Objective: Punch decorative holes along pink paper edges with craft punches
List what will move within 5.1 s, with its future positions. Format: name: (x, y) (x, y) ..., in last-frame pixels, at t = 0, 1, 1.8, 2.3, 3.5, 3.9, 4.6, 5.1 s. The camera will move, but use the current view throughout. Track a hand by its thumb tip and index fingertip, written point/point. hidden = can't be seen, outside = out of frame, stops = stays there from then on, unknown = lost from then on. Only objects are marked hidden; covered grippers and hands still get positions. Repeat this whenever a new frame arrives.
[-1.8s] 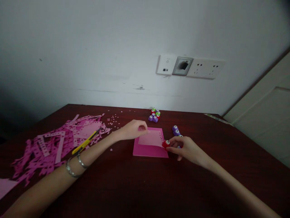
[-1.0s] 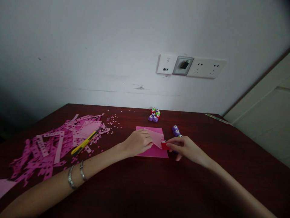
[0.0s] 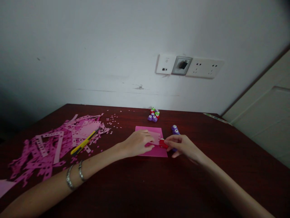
red craft punch: (163, 144) (162, 145) (161, 148) (162, 150) (164, 147) (164, 144) stops
left hand: (153, 146)/(155, 145) (158, 152)/(156, 149) (152, 156)/(156, 144) (155, 163)/(160, 145) (157, 159)/(161, 144) (154, 146)/(155, 146) stops
right hand: (164, 141)/(163, 144) (163, 146)/(160, 141) (163, 149)/(160, 147) (165, 155)/(161, 149) (165, 151)/(163, 149) (165, 146)/(161, 144) stops

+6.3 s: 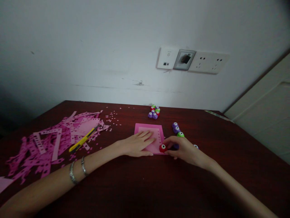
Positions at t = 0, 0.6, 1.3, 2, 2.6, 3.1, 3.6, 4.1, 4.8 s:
right hand: (165, 152)/(163, 146) (162, 146)/(162, 149) (160, 148)/(164, 150) (162, 148)/(164, 149) (162, 149)/(164, 150) (165, 149)/(163, 148) (164, 150)/(163, 147) (164, 147)/(166, 143) (167, 152)/(165, 149)

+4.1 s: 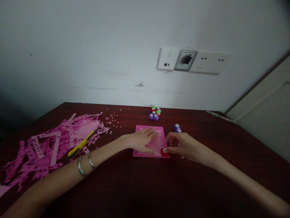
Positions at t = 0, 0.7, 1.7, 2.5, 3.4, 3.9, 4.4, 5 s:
light pink paper sheet: (152, 144) (152, 144) (152, 144) (155, 136) hidden hidden hidden (158, 138)
red craft punch: (164, 152) (166, 151) (166, 151) (166, 143) stops
right hand: (165, 150)/(167, 146) (169, 156)/(167, 152) (170, 155)/(166, 151) (167, 142)/(163, 145) (168, 140)/(165, 146) (166, 140)/(165, 146) (167, 141)/(164, 140) (167, 141)/(164, 138)

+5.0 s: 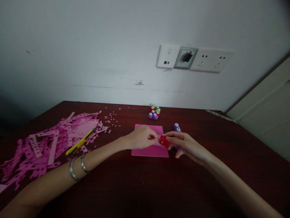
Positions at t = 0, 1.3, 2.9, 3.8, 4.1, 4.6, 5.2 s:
light pink paper sheet: (157, 137) (157, 137) (156, 133) (156, 132) (156, 133) (152, 135) (150, 139)
red craft punch: (164, 141) (165, 140) (165, 139) (165, 137) (165, 137) (171, 137) (179, 129)
left hand: (158, 141)/(157, 146) (158, 140)/(159, 143) (157, 139)/(159, 141) (155, 138)/(153, 140) (154, 137)/(154, 139) (154, 143)/(152, 144) (155, 160)/(160, 143)
right hand: (167, 140)/(163, 137) (168, 140)/(165, 136) (169, 141)/(164, 135) (169, 140)/(164, 136) (169, 140)/(163, 136) (174, 140)/(170, 137) (183, 130)/(179, 126)

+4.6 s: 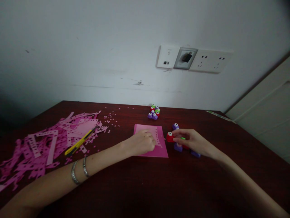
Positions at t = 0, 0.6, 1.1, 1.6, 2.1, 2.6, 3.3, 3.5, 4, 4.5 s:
light pink paper sheet: (152, 135) (150, 139) (149, 143) stops
red craft punch: (170, 137) (178, 129) (193, 129) (190, 132) stops
left hand: (154, 144)/(151, 144) (155, 160)/(159, 143) (155, 158)/(159, 142) (154, 155)/(159, 140) (154, 158)/(158, 140) (156, 161)/(159, 141) (157, 134)/(160, 136) (157, 137)/(159, 138) (150, 119)/(148, 114) (152, 117)/(148, 118)
right hand: (173, 140)/(170, 137) (183, 130)/(179, 126) (194, 132)/(194, 131) (191, 136)/(191, 133) (184, 136)/(184, 138) (166, 139)/(160, 136) (170, 144)/(159, 138) (170, 144)/(159, 139) (170, 138)/(164, 136) (170, 139)/(164, 137)

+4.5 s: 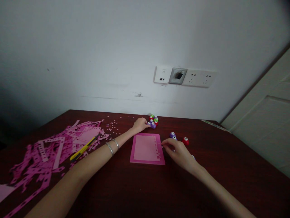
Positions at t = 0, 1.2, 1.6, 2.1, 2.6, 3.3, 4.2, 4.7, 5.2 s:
light pink paper sheet: (146, 148) (146, 148) (146, 148) (145, 150) (146, 153) (140, 153) (142, 154) stops
purple craft punch: (149, 124) (158, 147) (159, 146) (171, 136) (170, 137) (164, 144) (160, 147) stops
left hand: (151, 126)/(147, 127) (155, 151)/(159, 148) (156, 147)/(159, 143) (155, 152)/(162, 148) (155, 153)/(158, 149) (148, 141)/(148, 141) stops
right hand: (166, 147)/(161, 145) (162, 153)/(159, 146) (164, 151)/(162, 146) (172, 140)/(172, 137) (171, 142)/(171, 138) (167, 148)/(164, 144) (164, 151)/(160, 146) stops

